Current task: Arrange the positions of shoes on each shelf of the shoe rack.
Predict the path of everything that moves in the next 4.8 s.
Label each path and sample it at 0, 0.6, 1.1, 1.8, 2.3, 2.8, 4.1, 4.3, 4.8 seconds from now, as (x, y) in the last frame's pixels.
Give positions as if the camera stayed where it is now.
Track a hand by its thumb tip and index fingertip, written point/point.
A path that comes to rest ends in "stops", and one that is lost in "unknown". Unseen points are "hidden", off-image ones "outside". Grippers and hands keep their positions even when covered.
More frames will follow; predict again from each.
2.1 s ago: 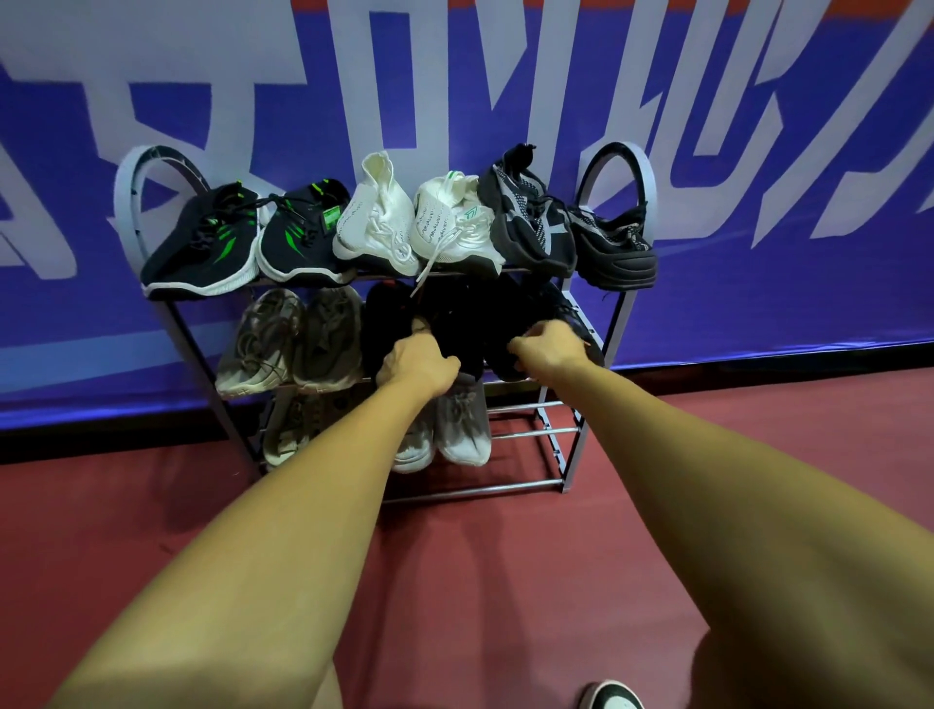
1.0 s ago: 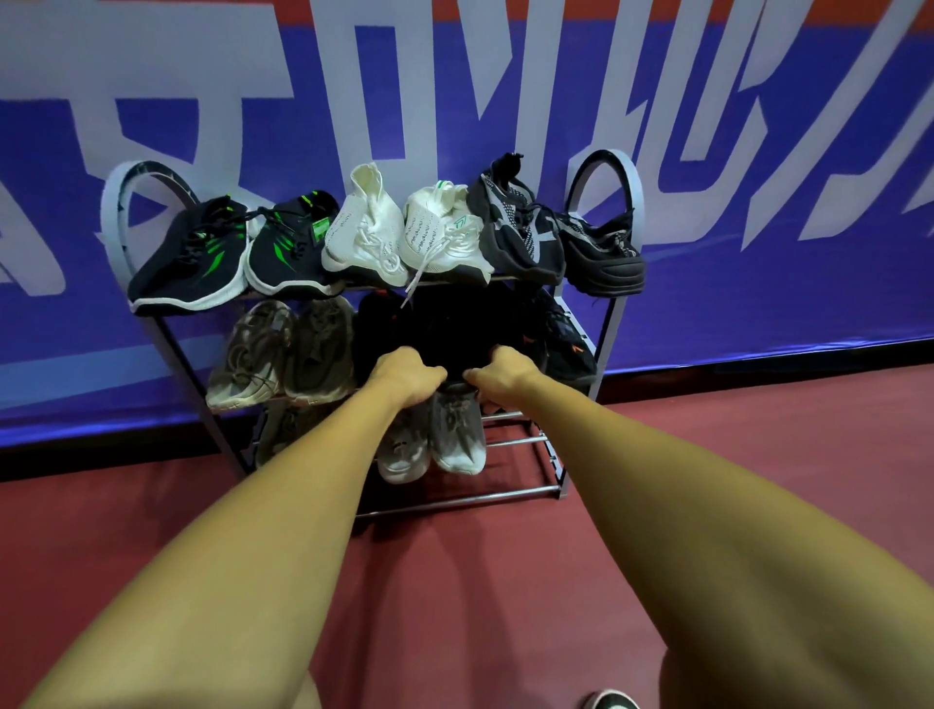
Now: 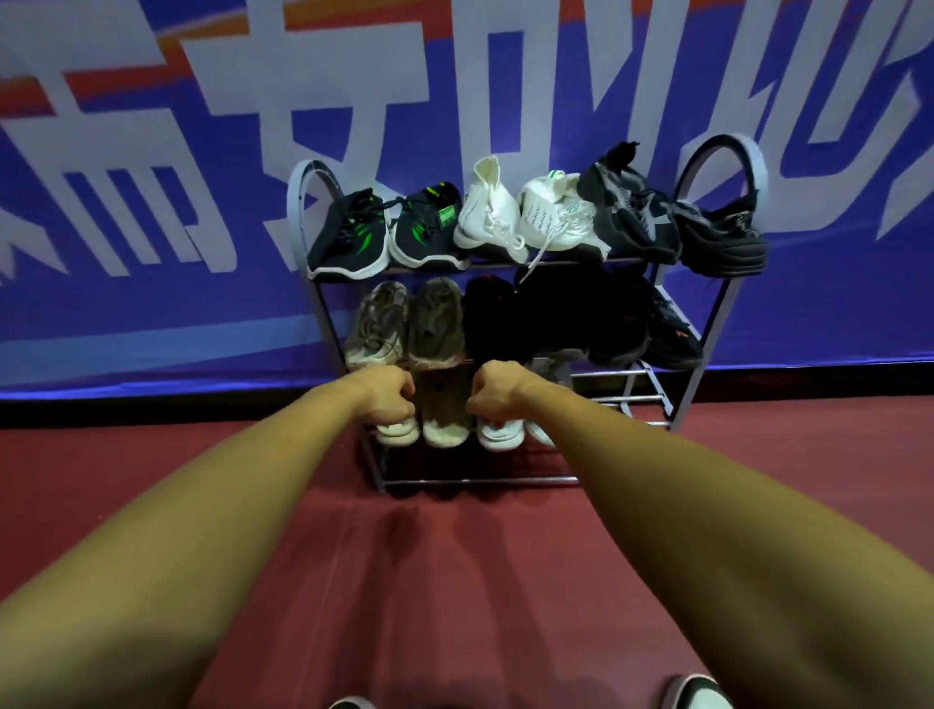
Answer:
beige knit sneaker: (395, 420) (397, 401) (397, 407) (438, 434) (435, 448) (416, 439) (392, 408) (391, 405) (390, 400)
left hand: (411, 407)/(410, 391) (418, 435)/(389, 425) (413, 436)/(389, 436) (408, 426)/(419, 404) (435, 426)/(430, 428) (408, 399)/(404, 410) (385, 431)/(379, 418) (398, 429)/(384, 420) (423, 431)/(421, 411)
right hand: (475, 406)/(485, 415) (431, 430)/(443, 441) (436, 428)/(438, 443) (456, 430)/(462, 436) (475, 411)/(481, 425) (439, 428)/(449, 442) (411, 416)/(424, 406) (413, 415)/(418, 406) (448, 420)/(446, 418)

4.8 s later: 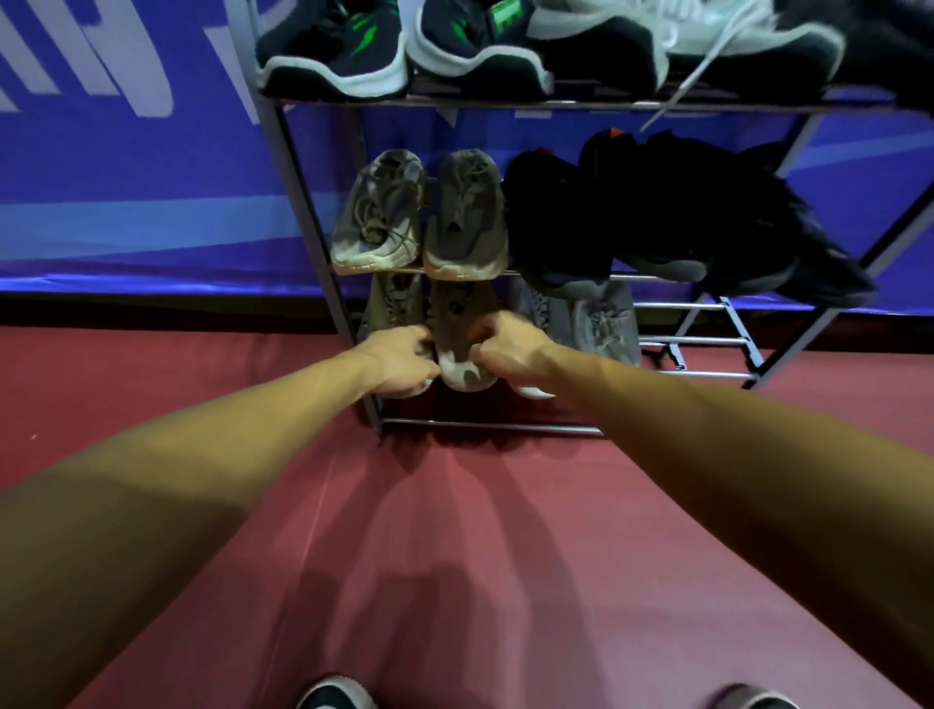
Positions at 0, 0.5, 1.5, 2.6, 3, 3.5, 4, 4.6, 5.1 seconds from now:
white lace-up sneaker: (541, 317) (545, 340) (549, 337) (551, 341) (549, 346) (564, 352) (615, 390) (595, 474) (556, 455)
white lace-up sneaker: (606, 327) (606, 327) (617, 339) (678, 326) stops
left hand: (439, 367)/(436, 340) (557, 387)/(520, 369) (559, 396)/(518, 383) (543, 372)/(507, 355) (492, 380)/(488, 370) (514, 397)/(504, 378) (571, 393)/(616, 340) (593, 456)/(562, 441) (551, 419)/(509, 428)
right hand: (475, 355)/(471, 352) (563, 354)/(561, 342) (618, 363)/(641, 351) (565, 352)/(563, 349) (574, 345)/(573, 346) (602, 361)/(601, 365) (657, 366)/(651, 377) (635, 400)/(654, 392) (598, 431)/(629, 450)

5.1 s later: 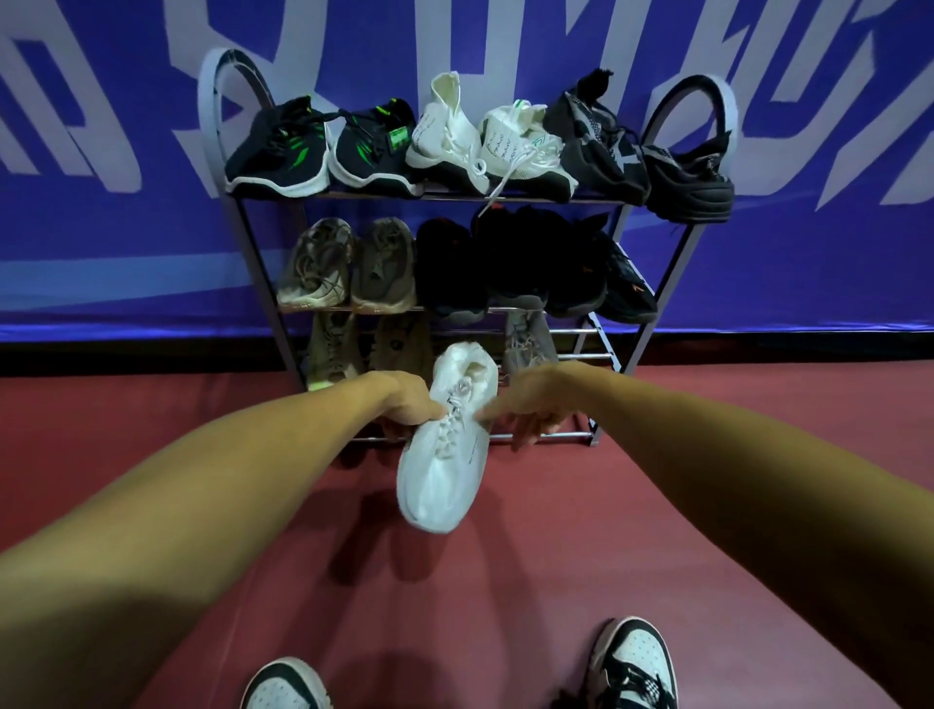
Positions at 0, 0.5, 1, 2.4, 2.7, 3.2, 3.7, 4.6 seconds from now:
white lace-up sneaker: (450, 436) (469, 403) (457, 371) (468, 357) (470, 353) stops
black sneaker with gray sole: (451, 270) (451, 270) (451, 270) (451, 270) (451, 270) (451, 270) (451, 270) (433, 262)
left hand: (446, 410)/(419, 423) (470, 414)/(439, 433) (425, 401)/(426, 399) (464, 392)/(474, 372) (464, 380)/(463, 369) (449, 331)/(437, 340) (455, 295)/(456, 299) (442, 292)/(411, 296)
right hand: (478, 415)/(501, 428) (505, 407)/(505, 414) (484, 382)/(490, 393) (502, 385)/(501, 382) (508, 380)/(515, 380) (540, 311)/(547, 322) (529, 293)/(532, 295) (563, 288)/(611, 276)

